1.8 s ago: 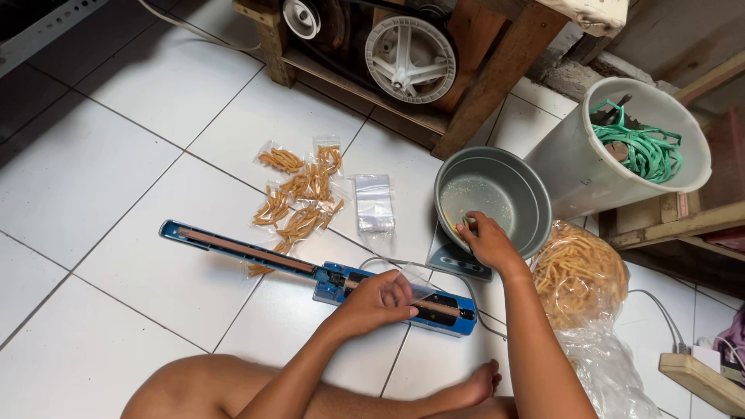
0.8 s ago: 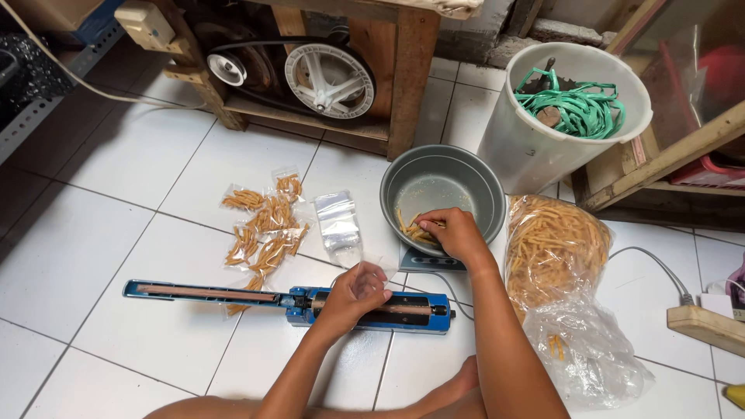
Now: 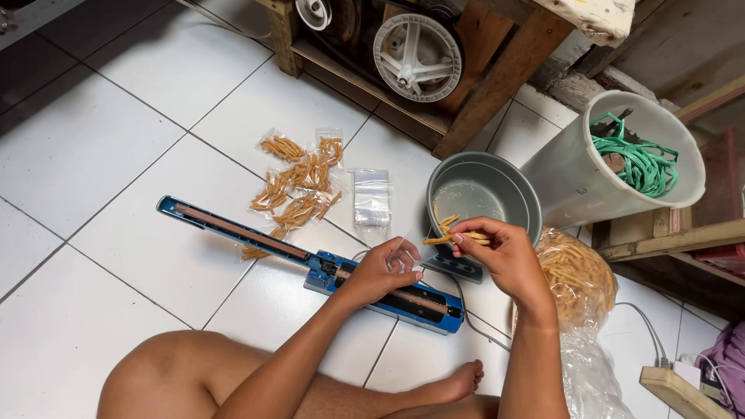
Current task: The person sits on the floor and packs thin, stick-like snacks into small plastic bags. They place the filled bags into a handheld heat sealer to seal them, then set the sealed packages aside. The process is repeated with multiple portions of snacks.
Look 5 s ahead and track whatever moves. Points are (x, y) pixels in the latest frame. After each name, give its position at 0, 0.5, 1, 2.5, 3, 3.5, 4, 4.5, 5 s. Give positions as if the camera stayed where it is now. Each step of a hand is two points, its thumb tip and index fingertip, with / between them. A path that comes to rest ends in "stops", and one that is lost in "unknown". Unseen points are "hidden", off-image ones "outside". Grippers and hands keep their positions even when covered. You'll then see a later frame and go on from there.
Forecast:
small clear plastic bag: (403, 260) (407, 264) (411, 265) (402, 272) (415, 233) (406, 235) (401, 230) (417, 237) (411, 242)
bunch of yellow snack sticks: (456, 239) (447, 254) (445, 255) (413, 269) (419, 239) (408, 237) (403, 230) (416, 242) (412, 245)
bunch of yellow snack sticks: (448, 220) (448, 220) (448, 220) (448, 220) (448, 220) (448, 220) (448, 220) (455, 224) (466, 224)
left hand: (421, 277)/(417, 259) (425, 283)/(425, 265) (423, 285)/(423, 264) (425, 283)/(431, 267) (398, 228)/(413, 218) (391, 225)/(412, 220) (384, 224)/(396, 219) (400, 233)/(408, 230) (395, 239)/(401, 235)
right hand: (454, 238)/(452, 229) (441, 263)/(439, 255) (439, 263)/(436, 258) (427, 267)/(421, 260) (458, 240)/(447, 225) (428, 232)/(425, 218) (480, 204)/(472, 195) (454, 240)/(451, 227) (453, 236)/(452, 225)

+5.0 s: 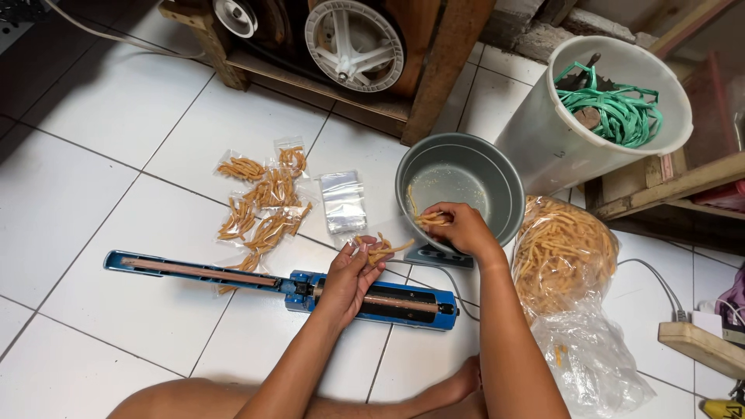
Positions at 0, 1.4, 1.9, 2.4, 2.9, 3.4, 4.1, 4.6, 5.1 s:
small clear plastic bag: (384, 244) (380, 238) (383, 234) (388, 238) (394, 243) (387, 237) (385, 237) (377, 238) (365, 244)
bunch of yellow snack sticks: (431, 219) (366, 231) (373, 226) hidden hidden hidden hidden hidden hidden
single yellow snack stick: hidden hidden (439, 231) (436, 223) (433, 217) (431, 212) (398, 224) hidden hidden
left hand: (366, 245)/(373, 239) (363, 239)/(372, 227) (367, 241)/(374, 228) (376, 246)/(384, 231) (381, 246)/(389, 234) (372, 245)/(376, 234) (371, 245)/(376, 234) (367, 244)/(374, 231) (356, 247)/(364, 236)
right hand: (428, 229)/(426, 217) (405, 220)/(396, 209) (428, 193)/(420, 183) (438, 224)/(438, 219) (423, 218)/(421, 214) (436, 217)/(432, 209) (411, 230)/(400, 205) (380, 215)/(384, 209) (386, 237)/(375, 235)

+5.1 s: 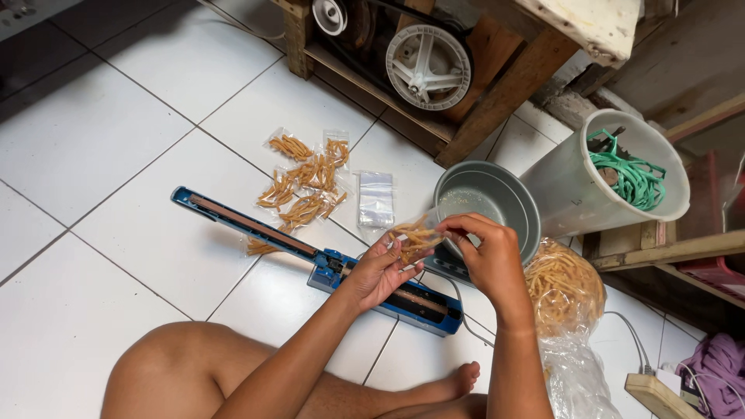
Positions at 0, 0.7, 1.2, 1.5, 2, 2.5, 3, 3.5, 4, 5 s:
small clear plastic bag: (417, 236) (397, 298) (399, 300) (410, 320) (396, 307) (389, 298) (391, 293) (382, 282) (382, 278) (384, 274)
left hand: (401, 239)/(408, 231) (382, 295)/(395, 278) (396, 302)/(403, 289) (408, 323)/(413, 304) (409, 331)/(409, 308) (404, 316)/(402, 295) (390, 281)/(390, 274) (368, 262)/(394, 300) (376, 286)/(387, 298) (384, 277)/(386, 277)
right hand: (445, 232)/(437, 228) (422, 286)/(427, 282) (427, 289)/(419, 284) (421, 288)/(416, 286) (414, 297)/(412, 291) (406, 293)/(417, 265) (404, 284)/(401, 275) (397, 286)/(398, 276) (388, 294)/(386, 287) (402, 284)/(398, 284)

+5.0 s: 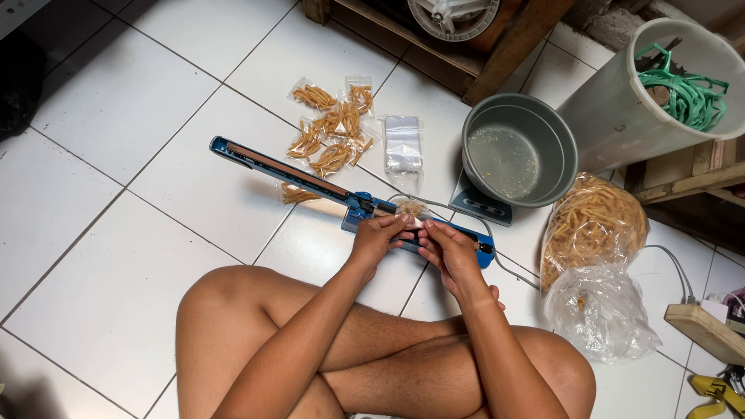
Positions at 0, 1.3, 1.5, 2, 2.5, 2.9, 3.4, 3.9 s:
small clear plastic bag: (410, 214) (419, 204) (418, 205) (418, 202) (415, 204) (414, 201) (411, 214) (417, 196)
blue heat sealer: (418, 232) (418, 232) (418, 232) (418, 232) (418, 232) (403, 227) (379, 227) (414, 226)
left hand: (410, 216)/(412, 217) (432, 280)/(426, 229) (431, 280)/(425, 232) (430, 283)/(429, 233) (425, 284)/(428, 232) (440, 282)/(429, 231) (426, 285)/(426, 231) (426, 290)/(426, 235)
right hand: (428, 223)/(424, 223) (423, 211)/(435, 185) (405, 213)/(411, 180) (411, 222)/(420, 185) (427, 211)/(429, 193) (320, 189)/(326, 163) (492, 155)/(430, 167) (459, 212)/(453, 217)

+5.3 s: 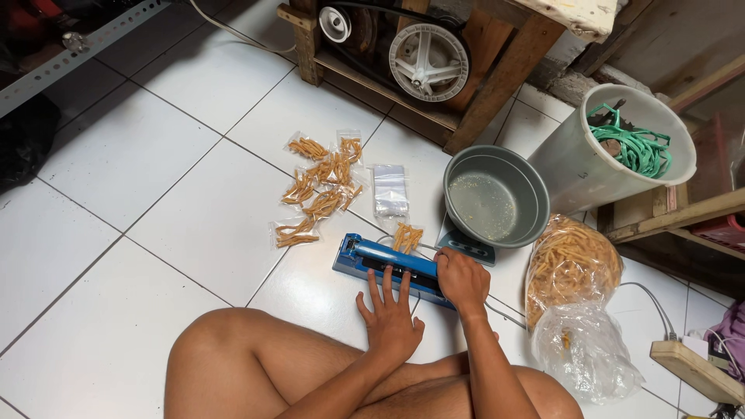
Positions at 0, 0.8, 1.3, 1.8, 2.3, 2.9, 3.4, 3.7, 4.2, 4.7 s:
small clear plastic bag: (406, 240) (398, 241) (402, 242) (405, 243) (407, 244) (396, 282) (403, 277) (399, 285) (400, 290) (402, 306)
left hand: (415, 320)/(406, 273) (407, 322)/(404, 275) (405, 319)/(409, 282) (403, 319)/(405, 290) (412, 308)/(406, 279) (403, 285)/(395, 275) (407, 275)/(403, 264) (405, 285)/(401, 281) (410, 287)/(407, 289) (394, 297)/(400, 288)
right hand: (448, 257)/(437, 267) (459, 258)/(453, 254) (365, 242)/(366, 233) (348, 252)/(343, 238) (442, 229)/(435, 220) (406, 269)/(405, 257) (429, 242)/(417, 249) (412, 264)/(414, 248) (410, 268)/(409, 251) (361, 242)/(363, 233)

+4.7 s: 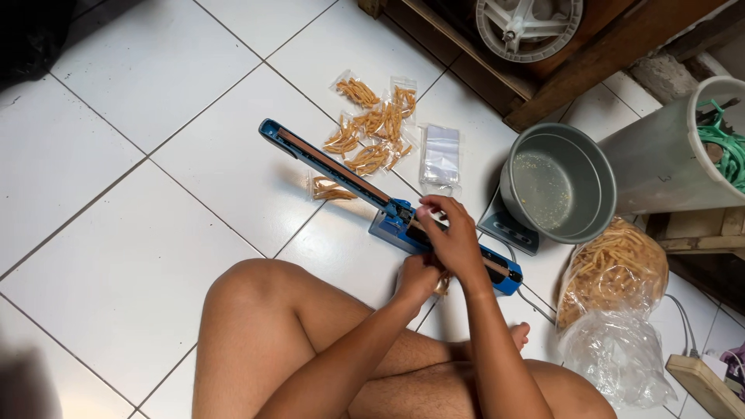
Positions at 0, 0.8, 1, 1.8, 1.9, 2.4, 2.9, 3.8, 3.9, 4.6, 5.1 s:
small clear plastic bag: (441, 283) (442, 267) (444, 269) (446, 271) (445, 271) (444, 272) (445, 272) (443, 270) stops
left hand: (436, 273)/(440, 263) (454, 261)/(449, 263) stops
right hand: (418, 211)/(420, 200) (540, 231)/(543, 212) (520, 242)/(509, 238) (504, 241)/(489, 242) (506, 241)/(491, 243) (506, 241)/(491, 244) (505, 241)/(492, 243) (512, 223)/(504, 199) (459, 206)/(450, 185) (444, 237)/(445, 224) (451, 238)/(448, 234)

